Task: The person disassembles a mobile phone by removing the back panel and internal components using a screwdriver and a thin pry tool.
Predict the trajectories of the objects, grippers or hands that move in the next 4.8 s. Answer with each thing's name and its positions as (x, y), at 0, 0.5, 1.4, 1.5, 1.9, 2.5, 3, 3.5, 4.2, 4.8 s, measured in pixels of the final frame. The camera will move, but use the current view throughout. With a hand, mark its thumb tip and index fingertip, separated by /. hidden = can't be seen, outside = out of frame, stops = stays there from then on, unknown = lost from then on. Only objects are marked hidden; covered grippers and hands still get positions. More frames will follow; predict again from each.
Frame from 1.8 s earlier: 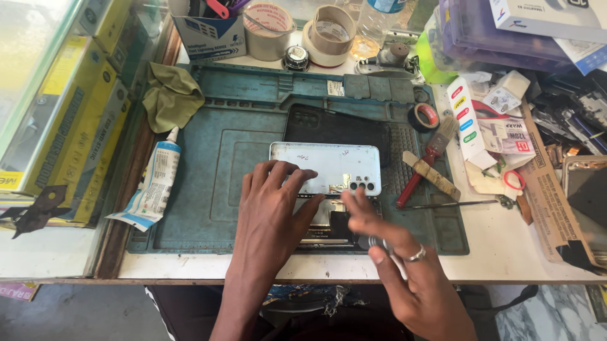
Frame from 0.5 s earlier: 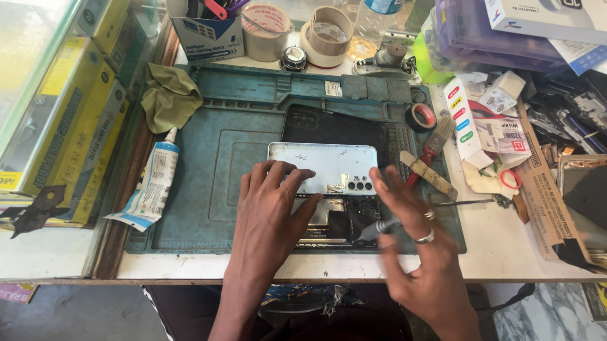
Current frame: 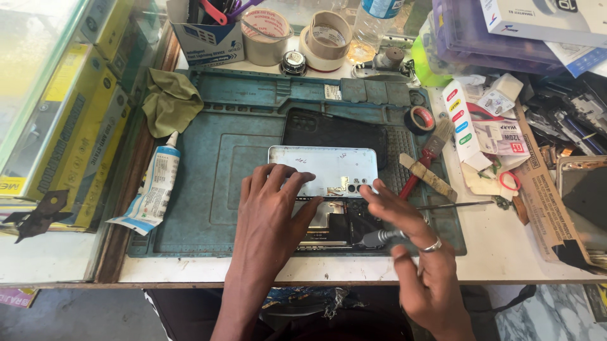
silver precision screwdriver: (381, 237) (383, 234) (406, 229) (415, 228) (426, 239) (425, 248) (424, 248) (425, 252) (425, 251) (411, 247)
opened phone body with exposed battery: (321, 224) (318, 225) (336, 230) (326, 227) (324, 225) stops
left hand: (318, 201)/(310, 178) (318, 202)/(310, 178) (338, 227)/(332, 220) (330, 206)/(323, 201) (306, 189)/(301, 182) (306, 193)/(301, 181) (309, 195)/(302, 179) (310, 196)/(301, 178) (310, 195)/(301, 177) (311, 197)/(297, 175)
right hand: (399, 250)/(373, 207) (381, 239)/(378, 203) (404, 228)/(422, 199) (417, 225)/(434, 197) (427, 236)/(444, 211) (423, 244)/(436, 216) (415, 243)/(426, 217) (414, 246)/(421, 220) (412, 246)/(419, 220) (395, 258)/(396, 207)

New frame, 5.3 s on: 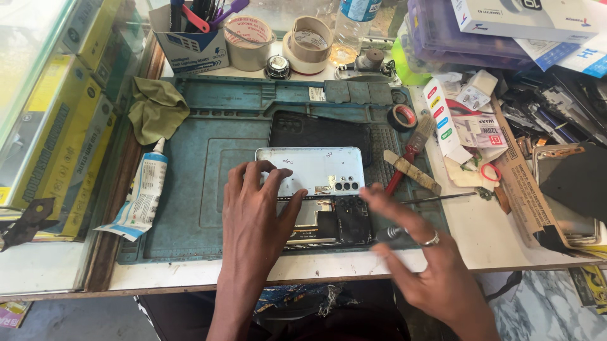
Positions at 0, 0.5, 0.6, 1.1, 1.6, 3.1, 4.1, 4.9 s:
silver precision screwdriver: (393, 233) (400, 226) (399, 236) (397, 231) (400, 231) (402, 228) (402, 230) (382, 224)
opened phone body with exposed battery: (311, 223) (312, 221) (311, 221) (313, 221) (313, 221) (312, 222) (318, 225) (332, 227)
left hand: (301, 194)/(286, 175) (306, 193)/(294, 175) (307, 193)/(294, 174) (306, 192)/(293, 174) (306, 197)/(295, 176) (310, 200)/(299, 179) (319, 208)/(311, 189) (325, 232)/(330, 221)
right hand: (381, 252)/(380, 206) (384, 229)/(401, 177) (384, 239)/(378, 212) (401, 245)/(386, 197) (389, 244)/(405, 195) (403, 236)/(406, 199) (400, 240)/(410, 206) (383, 234)/(406, 208)

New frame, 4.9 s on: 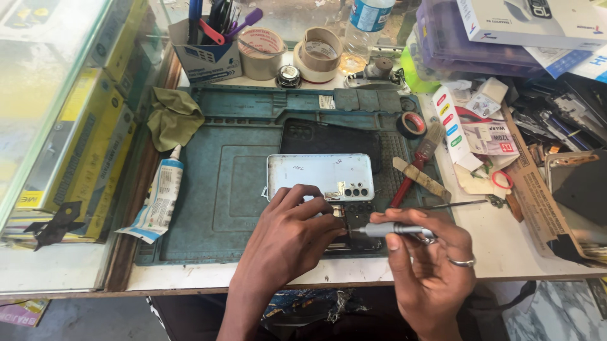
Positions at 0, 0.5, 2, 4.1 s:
silver precision screwdriver: (391, 229) (387, 227) (404, 239) (414, 238)
left hand: (335, 237)/(339, 226) (336, 233)/(339, 224) (345, 244)/(331, 221) (352, 251)/(340, 218)
right hand: (392, 239)/(415, 214) (392, 236)/(413, 210) (421, 223)/(425, 204) unknown

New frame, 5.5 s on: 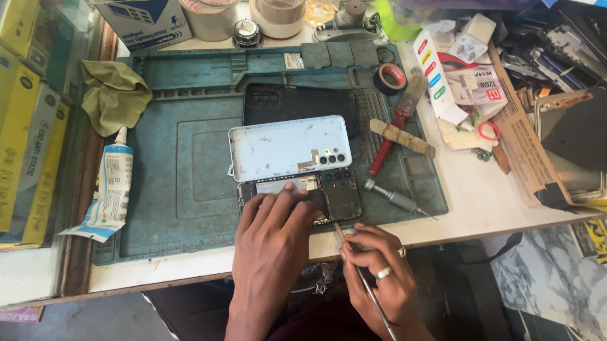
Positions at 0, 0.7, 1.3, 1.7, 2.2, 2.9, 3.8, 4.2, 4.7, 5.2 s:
thin metal pry tool: (365, 282) (352, 311) (354, 312) (371, 325) (403, 275) (441, 259) (416, 230) (402, 241) (395, 257) (386, 246)
black motherboard cover plate: (340, 194) (340, 194) (340, 194) (340, 194) (340, 194) (386, 162) (256, 118) (257, 129) (240, 133) (250, 142)
left hand: (311, 216)/(308, 208) (316, 234)/(310, 220) (318, 237)/(313, 227) (318, 229)/(314, 224) (313, 215)/(316, 207) (311, 219)/(300, 212) (246, 135)/(234, 134) (246, 145)/(236, 125) (224, 146)/(212, 120) (234, 145)/(221, 125)
right hand: (343, 249)/(350, 254) (335, 277)/(339, 262) (344, 281)/(339, 252) (352, 285)/(349, 257) (370, 245)/(377, 221) (409, 187)/(416, 174) (383, 180)/(378, 162) (382, 190)/(375, 175) (374, 236)/(379, 232) (354, 222)/(354, 212)

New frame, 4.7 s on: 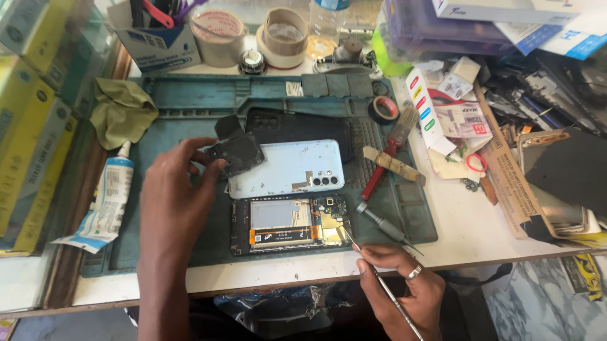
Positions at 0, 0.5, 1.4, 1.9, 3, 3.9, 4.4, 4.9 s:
thin metal pry tool: (381, 282) (374, 271) (355, 261) (373, 263) (359, 251) (354, 257) (355, 259) (362, 247)
light blue phone back panel: (286, 168) (286, 168) (286, 168) (286, 168) (296, 164) (298, 129) stops
black motherboard cover plate: (237, 152) (246, 161) (245, 162) (252, 171) (255, 158) (262, 122) (253, 98) (287, 121)
left hand: (221, 164)/(212, 139) (230, 164)/(219, 144) (236, 169)/(220, 142) (236, 165)/(220, 134) (245, 142)/(237, 137) (254, 102)/(246, 94) (244, 85)/(243, 64) (276, 98)/(265, 98)
right hand: (362, 260)/(367, 256) (343, 245)/(343, 235) (329, 237)/(331, 229) (336, 228)/(340, 217) (344, 228)/(341, 224) (345, 228)/(339, 227) (344, 228)/(338, 226) (342, 233)/(339, 228)

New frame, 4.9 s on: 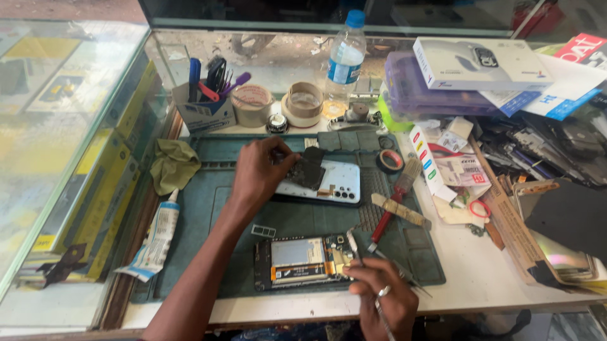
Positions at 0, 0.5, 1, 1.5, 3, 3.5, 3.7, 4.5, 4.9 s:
thin metal pry tool: (371, 286) (357, 272) (349, 257) (409, 257) (354, 248) stops
opened phone body with exposed battery: (305, 260) (306, 263) (307, 260) (319, 241) (219, 304) (233, 305) (232, 304) (245, 277) (264, 254)
small silver SIM tray: (264, 231) (264, 231) (264, 231) (264, 231) (264, 231) (264, 231) (257, 236) (314, 170) (314, 170)
left hand: (296, 155)/(287, 155) (243, 196)/(239, 194) (305, 284)/(303, 227) (316, 252)/(300, 232) (232, 315)/(210, 292) (243, 326)/(224, 305) (241, 326)/(223, 302) (248, 307)/(229, 275) (243, 311)/(243, 276)
right hand: (353, 272)/(350, 267) (321, 293)/(325, 233) (321, 292)/(322, 230) (373, 216)/(352, 211) (376, 248)/(337, 234) (267, 246)/(268, 226) (264, 242)/(268, 231) (347, 177)/(346, 167) (400, 251)/(405, 237)

